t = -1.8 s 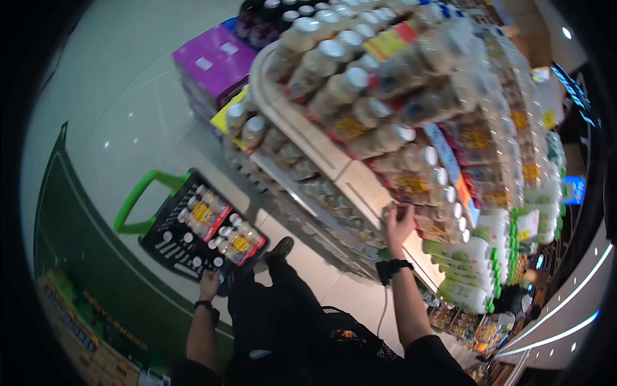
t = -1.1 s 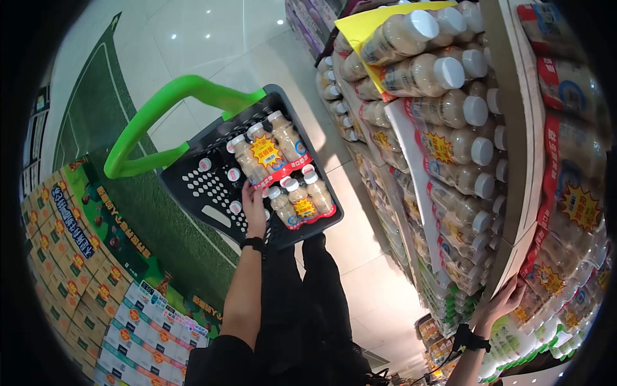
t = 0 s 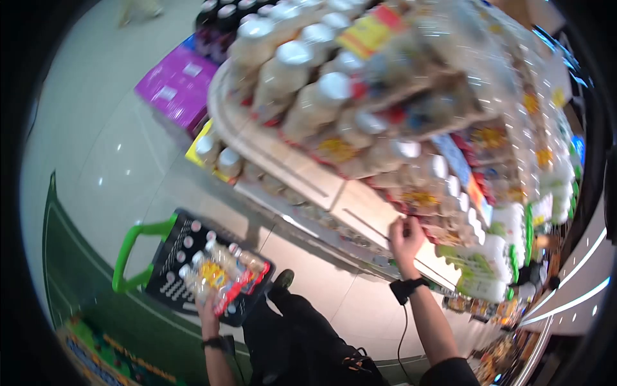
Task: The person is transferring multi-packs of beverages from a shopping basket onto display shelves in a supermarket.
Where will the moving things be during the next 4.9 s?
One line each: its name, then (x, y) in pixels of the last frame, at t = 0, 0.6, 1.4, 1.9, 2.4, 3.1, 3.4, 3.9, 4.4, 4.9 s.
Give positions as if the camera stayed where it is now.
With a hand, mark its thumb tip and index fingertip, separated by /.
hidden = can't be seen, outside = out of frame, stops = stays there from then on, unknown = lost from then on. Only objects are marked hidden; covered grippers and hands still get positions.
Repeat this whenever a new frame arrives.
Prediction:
three-pack of beige drink bottles: (216, 276) (373, 303) (466, 220) (441, 209) (427, 209) (423, 206) (422, 205) (419, 211) stops
left hand: (212, 290)/(204, 280) (353, 346)/(328, 293) (465, 234)/(467, 200) (425, 212)/(426, 172) (410, 213)/(409, 174) (406, 209)/(402, 174) (404, 209)/(398, 179) (395, 235)/(393, 218) (238, 337)/(234, 337) (235, 313)/(227, 311)
right hand: (400, 218)/(402, 226) (453, 220)/(443, 218) (465, 240)/(480, 214) (447, 236)/(474, 211) (427, 236)/(450, 213) (427, 235)/(454, 213) (434, 235)/(463, 213) (426, 243)/(455, 223) (409, 254)/(436, 240) (407, 251)/(425, 241)

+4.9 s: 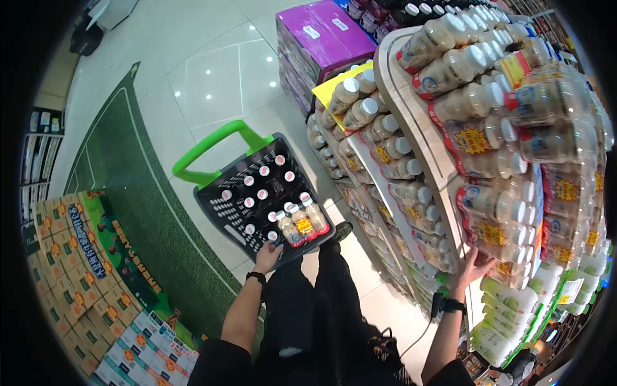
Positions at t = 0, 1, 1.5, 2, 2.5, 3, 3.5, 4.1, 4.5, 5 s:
three-pack of beige drink bottles: (303, 224) (316, 215) (372, 247) (498, 299) (521, 284) (521, 269) (509, 261) (504, 260) stops
left hand: (282, 244)/(271, 240) (320, 224)/(304, 211) (364, 263)/(360, 225) (500, 317)/(513, 282) (530, 290)/(548, 272) (528, 272)/(536, 259) (522, 261)/(521, 255) (446, 261)/(444, 255) (258, 270)/(255, 273) (228, 233)/(227, 232)
right hand: (475, 246)/(491, 244) (478, 242)/(492, 240) (495, 227)/(512, 224) (497, 327)/(509, 300) (520, 296)/(532, 287) (522, 284)/(534, 280) (506, 277)/(518, 274) (491, 289)/(494, 293) (489, 266)/(488, 266) (470, 268)/(475, 265)

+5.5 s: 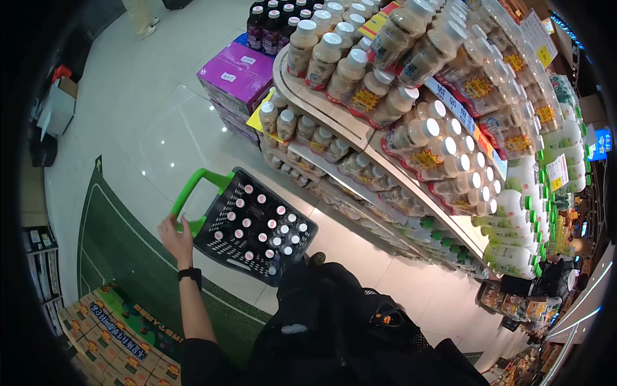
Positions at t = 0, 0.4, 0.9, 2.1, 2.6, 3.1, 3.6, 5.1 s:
black shopping basket with green handle: (253, 227) (263, 230) (270, 228) (238, 234) (239, 234) (210, 225) (199, 203) (211, 139)
left hand: (185, 211)/(174, 206) (199, 209)/(177, 191) (209, 220)/(179, 197) (176, 238)/(166, 200) (162, 236)/(161, 211) (109, 242)/(112, 243) (102, 214)/(102, 215) (163, 110)/(183, 103)
right hand: (391, 296)/(394, 290) (397, 299)/(398, 294) (370, 345)/(372, 342) (275, 313)/(285, 306) (192, 266)/(210, 245) (151, 183)/(171, 185) (159, 173)/(170, 171) (165, 121)/(168, 126)

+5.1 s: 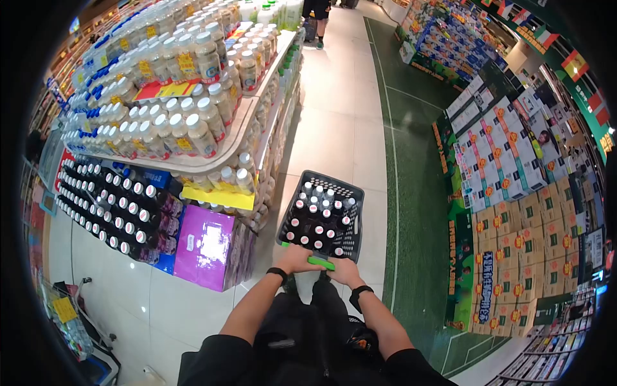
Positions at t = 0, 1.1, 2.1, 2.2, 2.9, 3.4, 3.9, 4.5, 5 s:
black shopping basket with green handle: (321, 219) (294, 306) (265, 342) (263, 347) (243, 370) (215, 348) (195, 353) (168, 359) (152, 336)
left hand: (322, 268)/(304, 259) (297, 352)/(284, 340) (244, 369)/(242, 362) (239, 368)/(238, 362) (207, 363)/(208, 359) (183, 358)/(184, 353) (166, 354)/(168, 350) (144, 345)/(147, 342) (130, 327)/(133, 324)
right hand: (328, 268)/(331, 262) (300, 351)/(307, 342) (250, 376)/(259, 373) (244, 378)/(254, 375) (209, 378)/(217, 377) (194, 369)/(198, 368) (175, 367)/(178, 365) (146, 357)/(153, 357) (132, 336)/(137, 338)

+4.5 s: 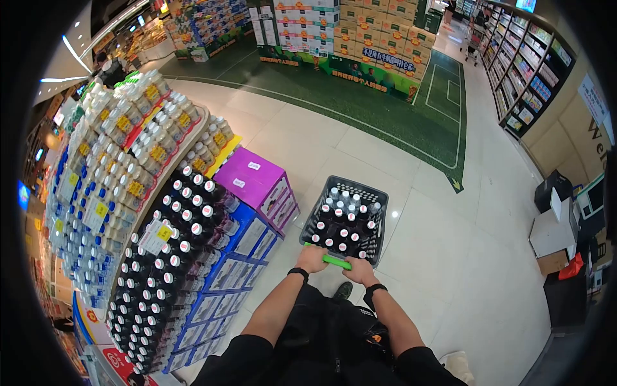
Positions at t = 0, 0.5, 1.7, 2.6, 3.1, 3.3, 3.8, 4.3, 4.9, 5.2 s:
black shopping basket with green handle: (344, 222) (331, 236) (319, 268) (318, 281) (316, 286) (317, 288) (316, 282) (327, 282) (323, 279) (321, 279)
dark grape juice bottle with white cap: (369, 227) (369, 227) (369, 227) (369, 227) (369, 227) (369, 227) (369, 227) (369, 227) (348, 271) (348, 271)
left hand: (326, 261)/(323, 255) (301, 279)/(299, 272) (276, 305)/(269, 305) (283, 312)/(281, 316) (270, 320)/(256, 312) (270, 322)/(257, 314) (274, 327)/(261, 321) (278, 333)/(271, 340) (277, 340)/(270, 343) (280, 340)/(275, 344)
right hand: (344, 270)/(346, 262) (315, 286)/(319, 282) (319, 323)/(324, 312) (414, 328)/(415, 325) (377, 267)/(376, 263) (364, 265)/(361, 260) (359, 252)/(354, 251) (366, 233)/(362, 234) (350, 265)/(343, 269) (346, 269)/(342, 270)

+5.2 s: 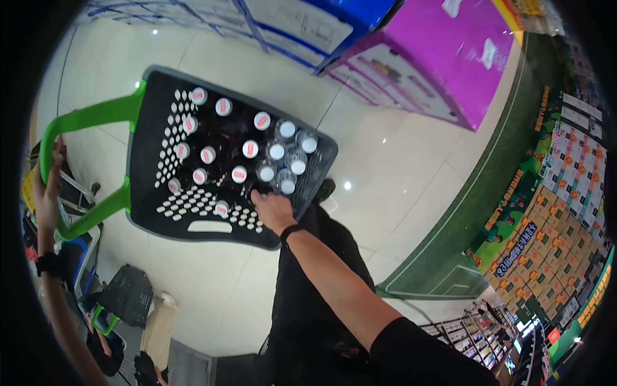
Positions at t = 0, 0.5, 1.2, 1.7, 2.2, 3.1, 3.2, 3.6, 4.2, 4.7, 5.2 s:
black shopping basket with green handle: (227, 157) (198, 183) (169, 169) (142, 162) stops
dark grape juice bottle with white cap: (258, 196) (329, 290) hidden hidden hidden outside outside outside outside stops
dark grape juice bottle with white cap: (224, 205) (224, 205) (224, 205) hidden hidden hidden hidden hidden (219, 201) (238, 189) (199, 178)
left hand: (57, 165)/(56, 154) (40, 177)/(33, 164) unknown
right hand: (258, 204)/(254, 194) (353, 309)/(363, 289) unknown

